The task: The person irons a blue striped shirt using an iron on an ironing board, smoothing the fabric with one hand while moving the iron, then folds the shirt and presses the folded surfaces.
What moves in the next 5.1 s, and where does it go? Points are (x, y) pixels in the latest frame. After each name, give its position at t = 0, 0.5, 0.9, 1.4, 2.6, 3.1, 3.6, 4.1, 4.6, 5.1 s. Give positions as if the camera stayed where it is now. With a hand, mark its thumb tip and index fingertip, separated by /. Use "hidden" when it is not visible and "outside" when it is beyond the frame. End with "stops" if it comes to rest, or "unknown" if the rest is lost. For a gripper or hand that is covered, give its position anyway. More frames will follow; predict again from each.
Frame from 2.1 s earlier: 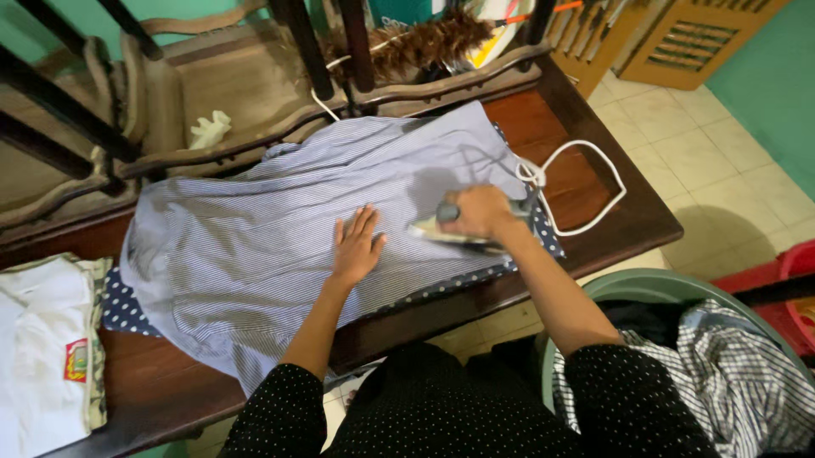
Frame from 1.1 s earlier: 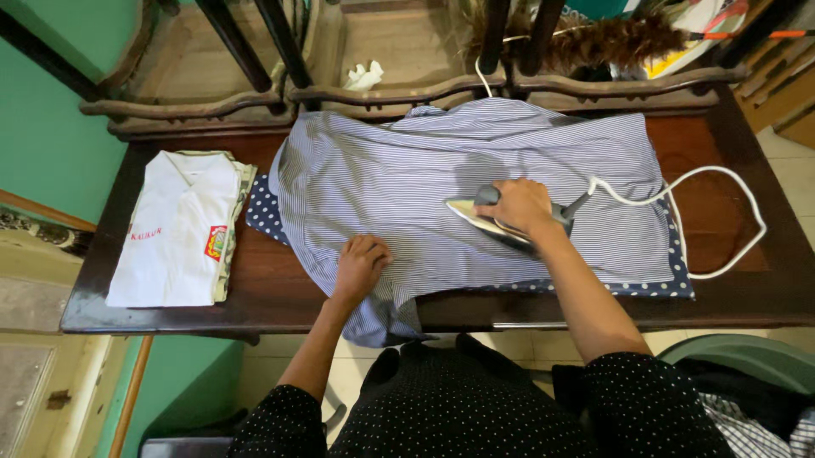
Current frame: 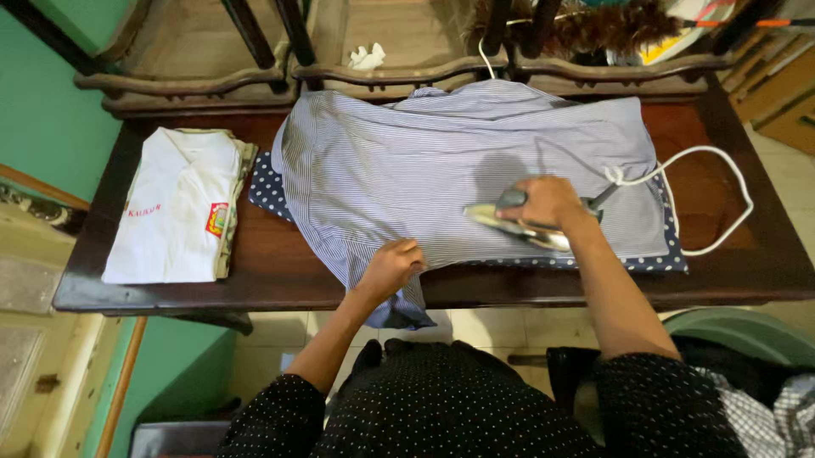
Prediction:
gray electric iron: (531, 221) (508, 240) (482, 240) (436, 226) (309, 192) (356, 189) (376, 167) (328, 177) (344, 185) (409, 198)
blue striped shirt: (452, 184) (461, 186) (457, 183) (450, 187) (437, 174) stops
left hand: (422, 267)/(417, 265) (407, 276)/(410, 256) (402, 274)/(399, 270) (307, 227)/(286, 231) (275, 228)/(256, 224) (280, 190)/(279, 170) (299, 191)/(285, 167) (280, 195)/(268, 167) (285, 165)/(281, 149) (336, 187)/(326, 165)
right hand: (498, 221)/(514, 198) (472, 245)/(480, 213) (448, 246)/(454, 217) (402, 226)/(411, 203) (281, 202)/(290, 182) (330, 196)/(344, 170) (353, 177)/(370, 154) (307, 191)/(313, 165) (315, 187)/(335, 166) (382, 203)/(397, 188)

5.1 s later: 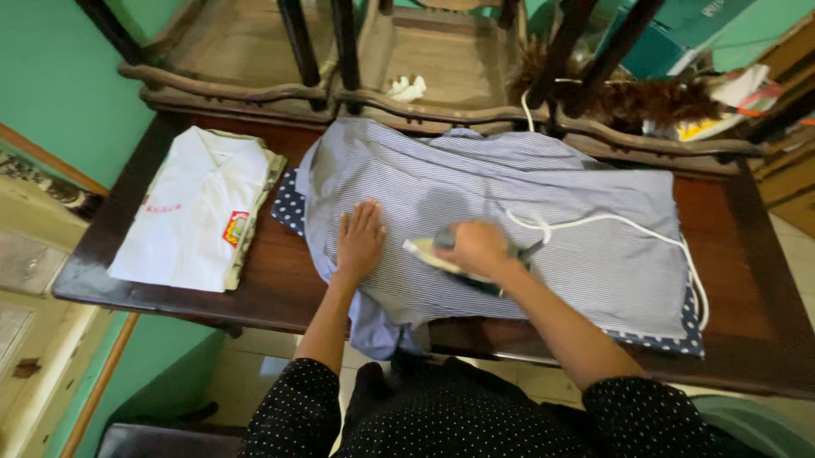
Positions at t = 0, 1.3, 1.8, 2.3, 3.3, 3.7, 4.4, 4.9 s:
gray electric iron: (466, 261) (683, 275) (783, 298) (806, 258) (796, 279) stops
blue striped shirt: (478, 229) (478, 229) (478, 229) (478, 229) (478, 229) (500, 260) (512, 268) (519, 264)
left hand: (382, 230)/(375, 205) (544, 246)/(539, 220) (542, 247)/(539, 221) (539, 245)/(536, 219) (463, 248)/(454, 221) (436, 256)/(432, 250) (450, 278)/(442, 267) (486, 223)/(473, 197)
right hand: (434, 258)/(448, 243) (638, 240)/(661, 240) (738, 258)/(767, 254) (785, 263)/(807, 266) (588, 278)/(599, 253) (606, 283)/(608, 268) (615, 303)/(619, 286) (656, 285)/(678, 266)

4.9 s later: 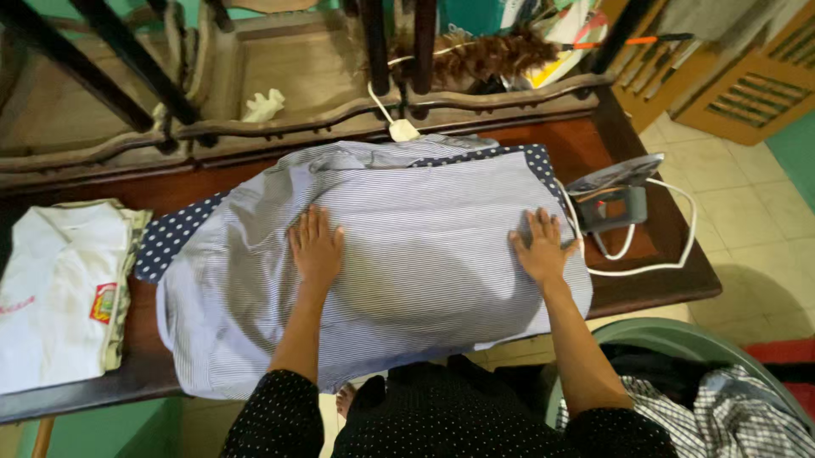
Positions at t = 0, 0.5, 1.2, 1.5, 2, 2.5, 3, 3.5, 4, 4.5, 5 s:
gray electric iron: (613, 193) (612, 187) (520, 219) (544, 172) (501, 175) (427, 196) (338, 214) (273, 216) (205, 238) (173, 234) (155, 238)
left hand: (340, 230)/(321, 208) (417, 232)/(410, 208) (410, 204)/(403, 181) (410, 204)/(404, 180) (408, 204)/(401, 181) (282, 221)/(274, 202) (201, 219)/(195, 231) (171, 235)/(167, 240) (167, 262)/(161, 262) (156, 262)/(154, 262) (156, 262)/(137, 261)
right hand: (517, 237)/(532, 212) (605, 197)/(628, 193) (483, 221)/(504, 205) (520, 150)/(545, 146) (463, 164)/(490, 154) (399, 205)/(415, 192) (324, 227)/(342, 202) (254, 206)/(287, 189) (202, 252)/(221, 221) (155, 233)/(188, 207) (144, 236)/(171, 210)

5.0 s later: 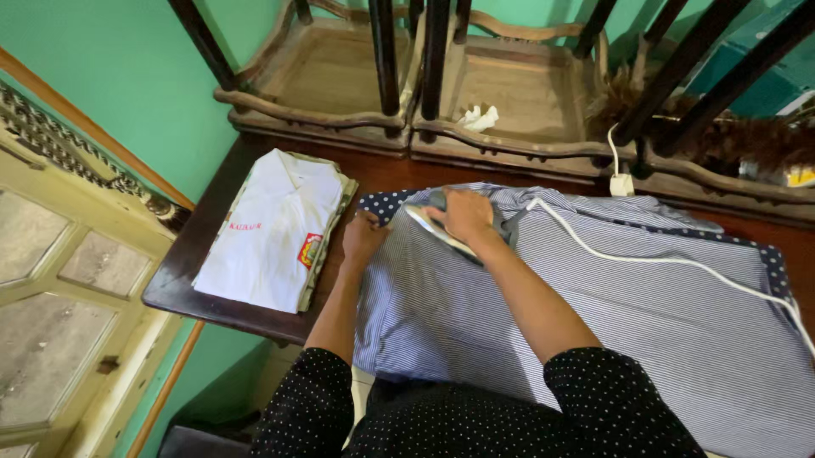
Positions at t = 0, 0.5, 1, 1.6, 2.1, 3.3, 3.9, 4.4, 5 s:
gray electric iron: (460, 225) (539, 258) (584, 243) (583, 243) (600, 288) (762, 320) outside outside outside
left hand: (390, 229)/(374, 221) (450, 224)/(450, 206) (483, 241)/(478, 215) (485, 241)/(479, 214) (524, 234)/(527, 209) (613, 261)/(616, 234) (689, 299)/(685, 271) (681, 300)/(678, 272) (534, 308)/(523, 282)
right hand: (422, 211)/(445, 196) (509, 235)/(537, 225) (563, 209)/(596, 213) (561, 212)/(593, 213) (570, 261)/(595, 253) (734, 288)/(763, 283) outside outside (698, 346)/(711, 322)

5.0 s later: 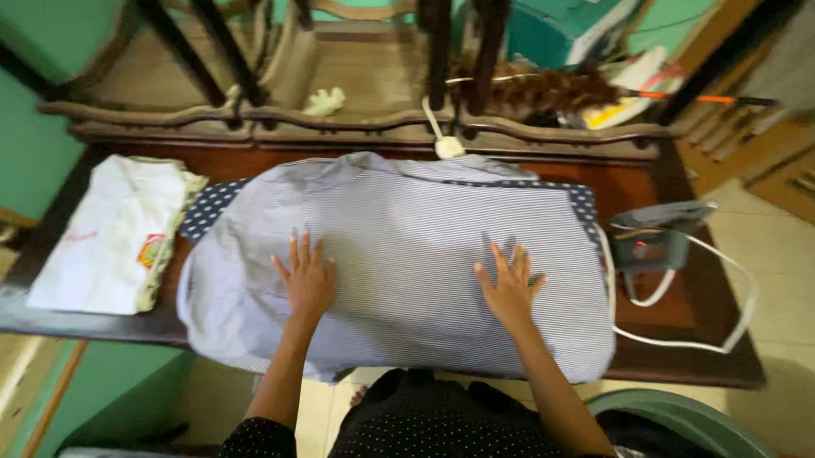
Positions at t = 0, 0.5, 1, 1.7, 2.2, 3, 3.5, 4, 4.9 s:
blue striped shirt: (395, 267) (415, 254) (412, 250) (383, 241) (374, 245) (366, 256) (386, 241) (409, 216) (380, 224)
left hand: (334, 260)/(323, 238) (347, 212)/(335, 187) (348, 190)/(338, 168) (246, 280)/(213, 264) (246, 338)/(219, 332) (225, 300)/(222, 268) (245, 214)/(236, 215) (247, 213)/(247, 221) (199, 231)/(187, 226)
right hand: (479, 270)/(496, 248) (474, 209)/(493, 188) (459, 207)/(473, 182) (341, 250)/(337, 221) (270, 288)/(264, 270) (242, 279)/(243, 272) (302, 319)/(276, 312) (358, 125)/(358, 130) (315, 214)/(309, 188)

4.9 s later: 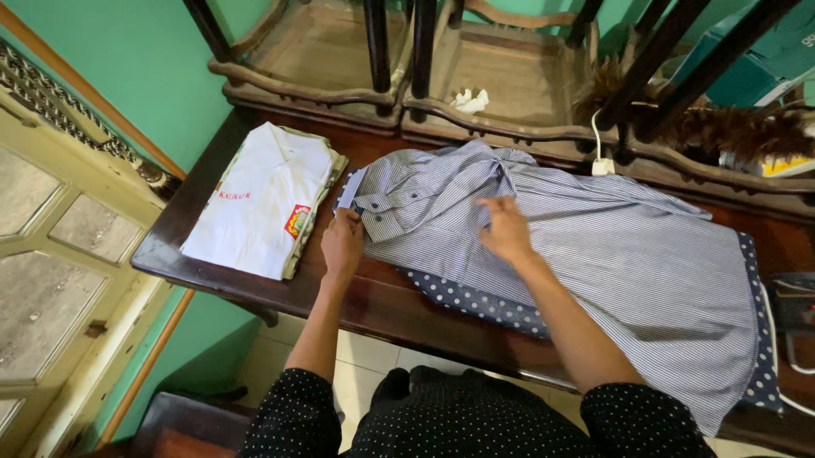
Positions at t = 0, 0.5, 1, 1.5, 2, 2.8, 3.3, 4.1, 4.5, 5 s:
blue striped shirt: (548, 254) (549, 254) (557, 261) (555, 253) (577, 257) (576, 257) (592, 260) stops
left hand: (361, 221)/(352, 215) (359, 231)/(346, 220) (486, 259)/(483, 237) (508, 262)/(512, 230) (578, 278)/(555, 267) (570, 264)/(566, 255) (597, 275)/(601, 259) (666, 323)/(674, 302) (691, 344)/(698, 312) (681, 361)/(691, 320)
right hand: (478, 229)/(480, 201) (440, 171)/(442, 147) (542, 291)/(546, 259) (716, 360)/(712, 346) (770, 352)/(775, 353) (782, 340)/(791, 346) (794, 341)/(798, 347) (812, 354)/outside (737, 348)/(757, 322) (799, 332)/(803, 336)

